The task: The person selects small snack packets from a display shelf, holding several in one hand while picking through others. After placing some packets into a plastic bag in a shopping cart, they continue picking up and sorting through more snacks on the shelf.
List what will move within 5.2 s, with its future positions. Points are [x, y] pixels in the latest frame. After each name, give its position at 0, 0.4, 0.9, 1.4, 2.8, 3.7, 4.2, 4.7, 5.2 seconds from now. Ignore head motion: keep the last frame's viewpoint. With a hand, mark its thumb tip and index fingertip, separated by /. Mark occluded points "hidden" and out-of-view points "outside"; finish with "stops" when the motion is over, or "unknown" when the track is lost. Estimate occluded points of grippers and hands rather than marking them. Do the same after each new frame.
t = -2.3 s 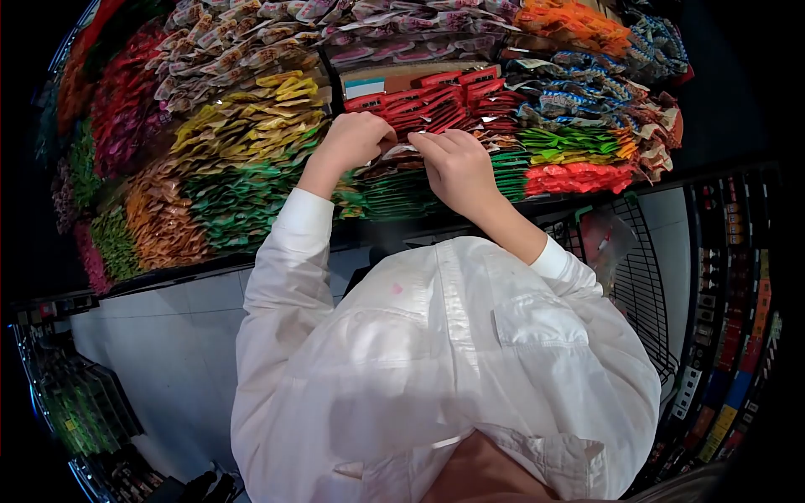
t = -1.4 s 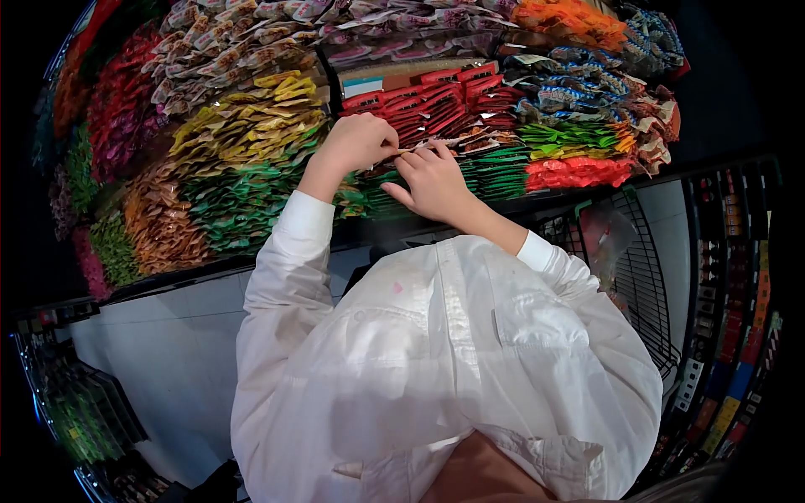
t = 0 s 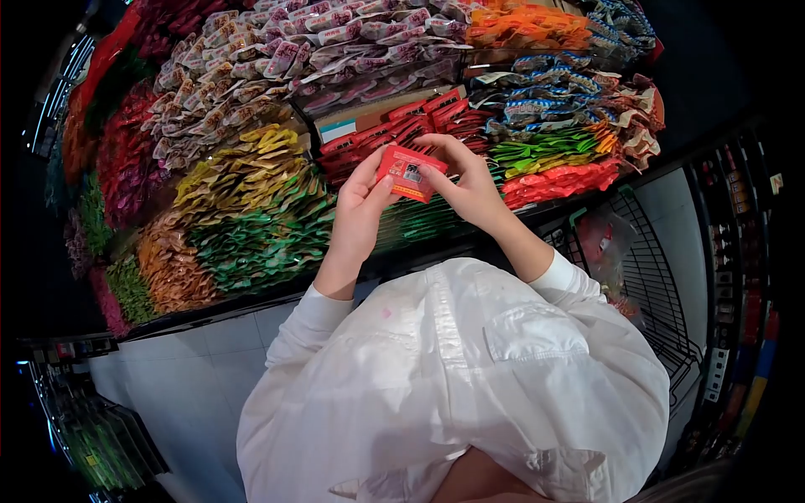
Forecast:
red snack packet: [411, 174] [405, 183] [359, 116] [374, 130] hidden hidden hidden hidden hidden
left hand: [386, 174]/[383, 144] [387, 188]/[391, 164] [380, 169]/[363, 138] [377, 171]/[367, 130] [390, 161]/[374, 122] [394, 167]/[394, 137] [401, 158]/[400, 147] [409, 152]/[404, 142] [408, 143]/[406, 137]
right hand: [427, 167]/[420, 144] [419, 180]/[413, 172] [368, 103]/[362, 99] [377, 125]/[374, 120] [412, 108]/[412, 94] [410, 135]/[403, 128] [423, 151]/[404, 124] [423, 135]/[413, 125] [421, 112]/[405, 95]

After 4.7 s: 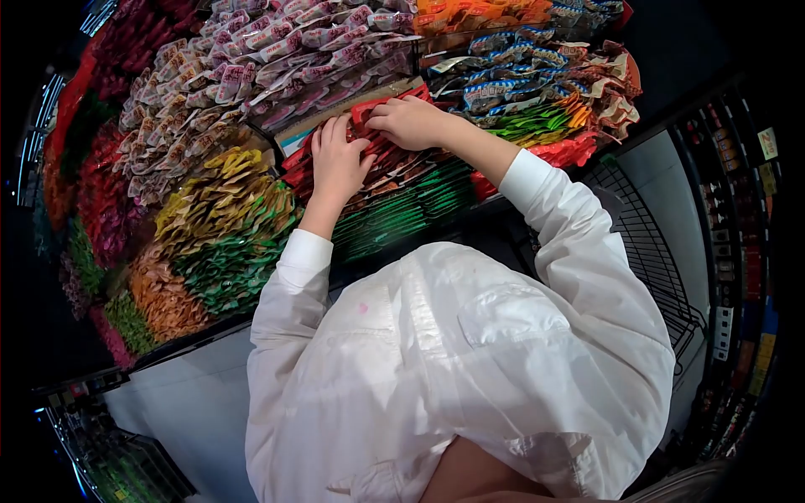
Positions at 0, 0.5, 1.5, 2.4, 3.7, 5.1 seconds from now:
red snack packet: hidden hidden [296, 141] [329, 136] hidden hidden
left hand: [370, 155]/[364, 145] [369, 145]/[366, 139] [338, 171]/[333, 140] [317, 148]/[309, 131] [283, 162]/[289, 159] [391, 113]/[384, 112]
right hand: [383, 134]/[372, 125] [376, 112]/[357, 98] [294, 132]/[287, 127] [328, 134]/[332, 131] [342, 172]/[326, 128] [411, 101]/[406, 96]

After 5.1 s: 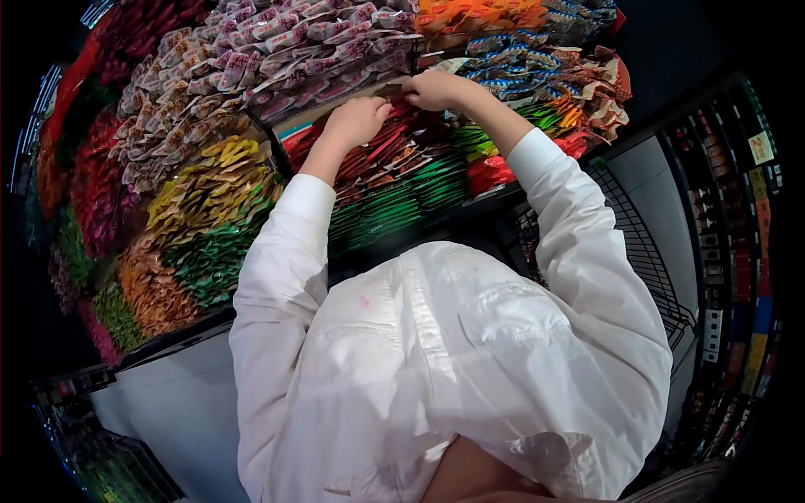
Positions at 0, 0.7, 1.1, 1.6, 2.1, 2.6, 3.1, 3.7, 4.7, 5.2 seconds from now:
red snack packet: hidden hidden hidden hidden [414, 91] [443, 49] [382, 75] [378, 100] hidden hidden
clear plastic bag: hidden hidden hidden hidden hidden hidden hidden hidden [606, 217] [589, 210]
left hand: [389, 108]/[382, 107] [408, 120]/[379, 99] [432, 116]/[429, 96] [409, 112]/[408, 102] [407, 116]/[395, 83] [418, 112]/[422, 97] [374, 135]/[356, 105] [369, 136]/[358, 103] [551, 237]/[556, 232] [583, 222]/[582, 210]
right hand: [409, 97]/[403, 93] [407, 89]/[405, 80] [452, 95]/[446, 84] [441, 104]/[436, 93] [425, 101]/[424, 96] [458, 37]/[458, 35] [387, 63]/[385, 55] [376, 102]/[370, 99] [639, 218]/[637, 217] [581, 210]/[581, 209]

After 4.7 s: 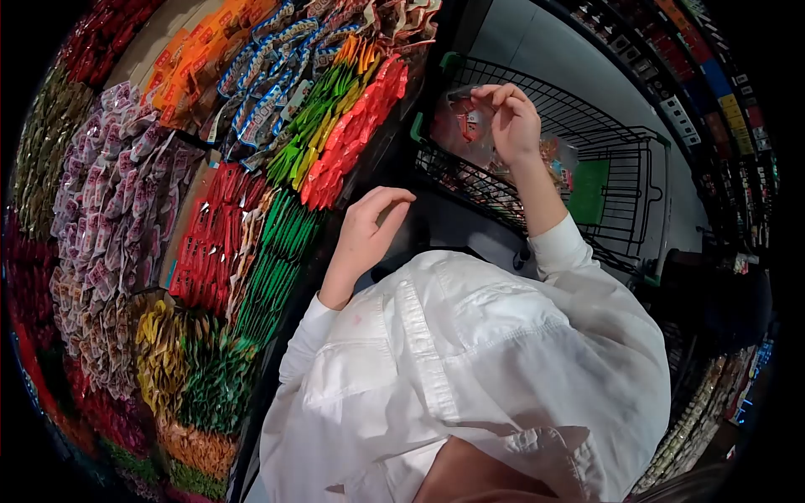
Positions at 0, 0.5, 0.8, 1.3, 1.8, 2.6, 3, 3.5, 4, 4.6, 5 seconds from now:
clear plastic bag: [463, 128] [469, 110] [461, 123] [463, 121] [465, 121] [461, 133] [464, 119] [462, 121] [476, 99] [493, 75] hidden
bunch of red snack packets: hidden hidden hidden hidden hidden hidden hidden hidden [469, 135] [492, 98] [417, 50]
left hand: [405, 207]/[409, 196] [468, 128]/[460, 116] [454, 132]/[454, 114] [457, 132]/[453, 107] [453, 131]/[448, 108] unknown
right hand: [503, 100]/[498, 102] [462, 115]/[462, 114] [457, 132]/[449, 138] [456, 131]/[463, 139] [455, 128]/[462, 127] [453, 118]/[459, 115] [450, 120]/[455, 117] [451, 130]/[451, 130] [470, 132]/[469, 128] [501, 98]/[489, 94] [430, 46]/[408, 42]

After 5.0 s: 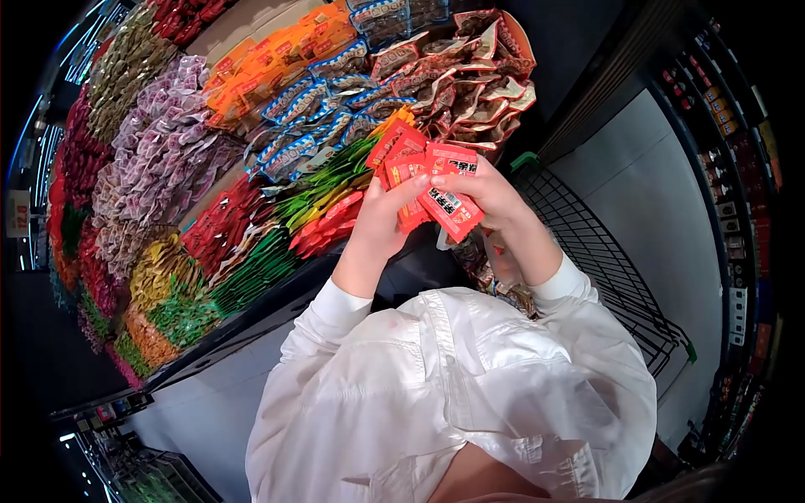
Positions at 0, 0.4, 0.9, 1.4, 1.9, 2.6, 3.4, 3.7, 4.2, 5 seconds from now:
bunch of red snack packets: [423, 179] [231, 217] [163, 248] [154, 249] [158, 262] [124, 338] [114, 363] [99, 352] [69, 310] [70, 304]
teal snack packet: hidden hidden [151, 217] [145, 221] [163, 201] [111, 321] [111, 348] [94, 340] [57, 305] hidden
left hand: [416, 176]/[419, 152] [220, 230]/[233, 204] [160, 254]/[166, 234] [161, 247]/[163, 234] [158, 263]/[159, 251] [124, 341]/[123, 329] [114, 365]/[112, 356] [100, 356]/[98, 348] [70, 313]/[64, 307] [70, 307]/[65, 301]
right hand: [436, 181]/[425, 161] [228, 203]/[228, 181] [160, 239]/[156, 219] [145, 233]/[143, 216] [162, 202]/[165, 177] [112, 327]/[108, 311] [113, 349]/[111, 346] [96, 341]/[94, 340] [56, 304]/[54, 302] [56, 300]/[55, 295]

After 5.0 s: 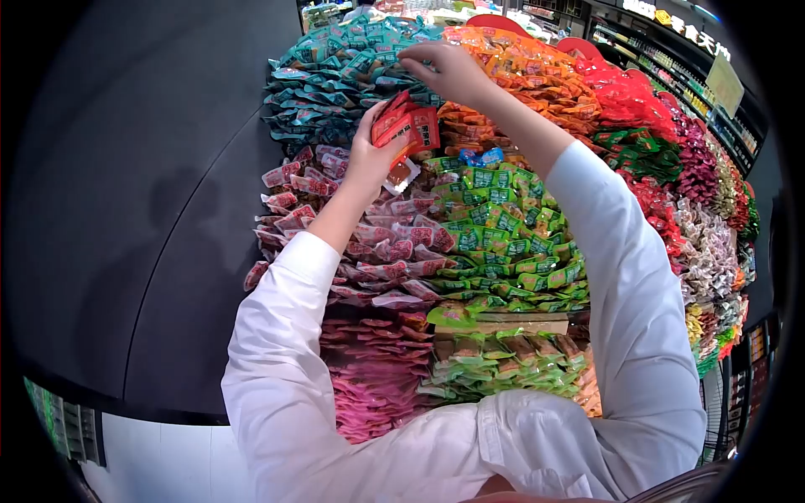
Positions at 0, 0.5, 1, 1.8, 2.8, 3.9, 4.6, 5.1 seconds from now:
bunch of red snack packets: [405, 128] [542, 281] [655, 345] [707, 350] [712, 337] hidden [719, 329] [713, 323]
red snack packet: hidden [578, 266] [666, 333] [713, 347] [719, 308] [715, 313] hidden hidden
red snack packet: hidden hidden hidden [707, 355] [712, 344] hidden [721, 334] [719, 329]
left hand: [408, 135]/[390, 103] [550, 288]/[542, 255] [656, 350]/[654, 333] [710, 353]/[707, 344] [715, 340]/[710, 333] unknown
right hand: [404, 62]/[403, 54] [583, 270]/[572, 266] [672, 338]/[665, 333] [716, 348]/[714, 341] [722, 305]/[720, 302] [716, 312]/[714, 309] [723, 332]/[723, 314] [723, 328]/[719, 316]

